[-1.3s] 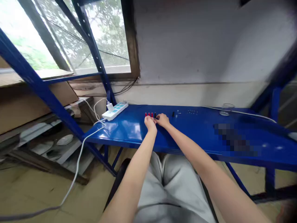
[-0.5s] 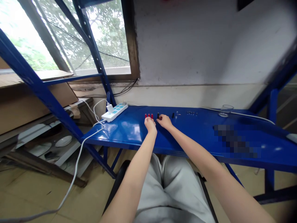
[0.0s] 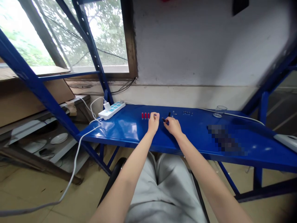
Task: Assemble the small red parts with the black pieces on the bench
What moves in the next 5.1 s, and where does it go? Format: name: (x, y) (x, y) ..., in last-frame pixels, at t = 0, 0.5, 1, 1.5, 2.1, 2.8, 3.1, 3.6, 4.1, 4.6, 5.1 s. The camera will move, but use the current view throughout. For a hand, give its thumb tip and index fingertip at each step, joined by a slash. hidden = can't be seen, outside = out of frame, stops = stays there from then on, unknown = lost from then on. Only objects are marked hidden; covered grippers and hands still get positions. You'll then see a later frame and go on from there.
small black tube: (165, 120) (163, 118) (162, 118) (163, 118) (163, 118) (163, 116) (162, 117) (159, 117) (157, 117) (159, 118) (161, 118)
right hand: (165, 123)/(165, 123) (170, 118)/(166, 117) (166, 118)/(165, 121) (167, 118)/(165, 120) (166, 118)/(165, 119) (166, 118)/(165, 120) (166, 118)/(164, 119) (167, 119)/(165, 116) (166, 120)/(164, 119) (164, 119)/(163, 119) (162, 121)/(163, 121)

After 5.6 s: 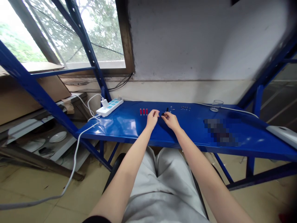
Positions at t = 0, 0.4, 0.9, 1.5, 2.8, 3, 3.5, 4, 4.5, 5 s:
small black tube: (158, 115) (156, 112) (156, 114) (157, 114) (167, 111) stops
small red tube: (147, 111) (147, 111) (147, 111) (147, 111) (147, 111) (147, 111) (161, 113) (162, 114) (161, 113) (159, 113)
small clear insert: (162, 116) (171, 112) (169, 111) (171, 112) (173, 110) stops
left hand: (158, 112)/(160, 113) (156, 112)/(158, 113) (156, 112)/(158, 114) (157, 113)/(159, 115) (151, 114)/(146, 107) (151, 113)/(146, 107) (159, 111)/(161, 112) (161, 113)/(162, 112) (158, 112)/(160, 111) (161, 113)/(161, 112)
right hand: (162, 117)/(163, 117) (172, 116)/(173, 117) (168, 113)/(168, 114) (171, 115)/(171, 114) (166, 115)/(164, 118) (165, 116)/(164, 118) (165, 114)/(164, 118) (166, 113)/(164, 117) (165, 114)/(163, 112) (165, 115)/(162, 114)

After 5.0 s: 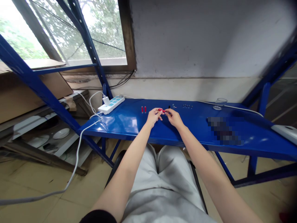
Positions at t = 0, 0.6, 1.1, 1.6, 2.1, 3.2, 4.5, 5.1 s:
small red tube: (161, 110) (158, 110) (161, 113) (162, 112) (168, 111) stops
small red tube: (145, 109) (145, 109) (145, 109) (145, 109) (145, 109) (145, 109) (158, 108) (161, 112)
small clear insert: (164, 111) (163, 112) (173, 112) (173, 111) (174, 111) (174, 109) hidden hidden
left hand: (162, 111)/(162, 110) (160, 109)/(159, 109) (163, 114)/(162, 114) (163, 113)/(162, 113) (170, 113)/(169, 112) (144, 115)/(143, 106) (156, 107)/(157, 107) (159, 112)/(161, 111)
right hand: (166, 113)/(164, 111) (165, 115)/(164, 113) (175, 115)/(174, 115) (172, 114)/(173, 116) (172, 114)/(173, 115) (168, 114)/(171, 119) (166, 112)/(166, 115) (165, 112)/(165, 114)

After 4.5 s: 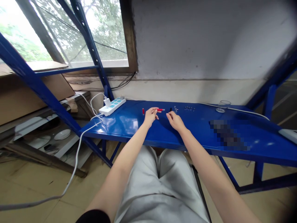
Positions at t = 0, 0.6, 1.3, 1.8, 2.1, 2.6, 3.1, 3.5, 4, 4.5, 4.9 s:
small red tube: (159, 110) (162, 114) (162, 115) (161, 114) (155, 111) (159, 115) (168, 115) (170, 116) stops
small red tube: (143, 111) (143, 111) (143, 111) (143, 111) (143, 111) (143, 111) (143, 111) (143, 111) (143, 112) (143, 112) (147, 104)
small clear insert: hidden hidden hidden (164, 116) (166, 115) (175, 115) (175, 115) (175, 115) (175, 115) (175, 115) hidden
left hand: (157, 109)/(159, 109) (161, 114)/(162, 113) (160, 114)/(161, 113) (162, 115)/(161, 114) (158, 112)/(157, 112) (162, 115)/(160, 115) (171, 117)/(169, 116) (171, 118)/(170, 118) (153, 111)/(154, 107) (142, 113)/(144, 108) (145, 103)/(147, 103)
right hand: (167, 114)/(167, 117) (167, 114)/(167, 117) (165, 116)/(164, 115) (165, 117)/(163, 115) (169, 119)/(168, 118) (176, 118)/(177, 119) (174, 118)/(175, 119) (174, 119)/(175, 119) (180, 115)/(180, 114) (179, 115)/(179, 114) (177, 114)/(176, 112)

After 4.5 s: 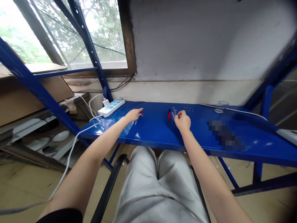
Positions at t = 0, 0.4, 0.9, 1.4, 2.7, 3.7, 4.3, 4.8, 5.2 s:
small red tube: (142, 113) (146, 105) (159, 115) (160, 117) (167, 116) (170, 116) (167, 114) (169, 115) (171, 116)
left hand: (141, 114)/(143, 109) (144, 105)/(145, 104) (157, 115)/(158, 113) (158, 116)/(159, 115) (170, 116)/(168, 116) (171, 120)/(172, 115) (165, 115)/(165, 114) (167, 115)/(168, 113) (170, 116)/(172, 111)
right hand: (178, 116)/(178, 115) (175, 115)/(175, 113) (165, 116)/(164, 117) (163, 118)/(163, 118) (174, 116)/(175, 116) (175, 122)/(176, 122) (175, 120)/(176, 121) (173, 122)/(174, 123) (173, 123)/(174, 123)

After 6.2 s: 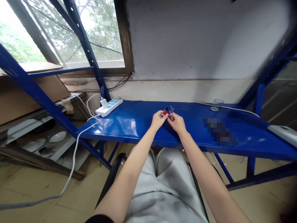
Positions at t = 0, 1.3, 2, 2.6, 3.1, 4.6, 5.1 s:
small red tube: (165, 113) (141, 112) stops
left hand: (168, 115)/(167, 114) (141, 116)/(141, 116) (160, 116)/(161, 112) (164, 118)/(168, 112) (163, 116)/(164, 116) (164, 117)/(166, 116) (164, 118)/(165, 117)
right hand: (168, 118)/(169, 119) (175, 115)/(174, 115) (172, 119)/(173, 119) (171, 118)/(173, 119) (171, 118)/(172, 119) (169, 118)/(168, 118) (168, 119)/(168, 120)

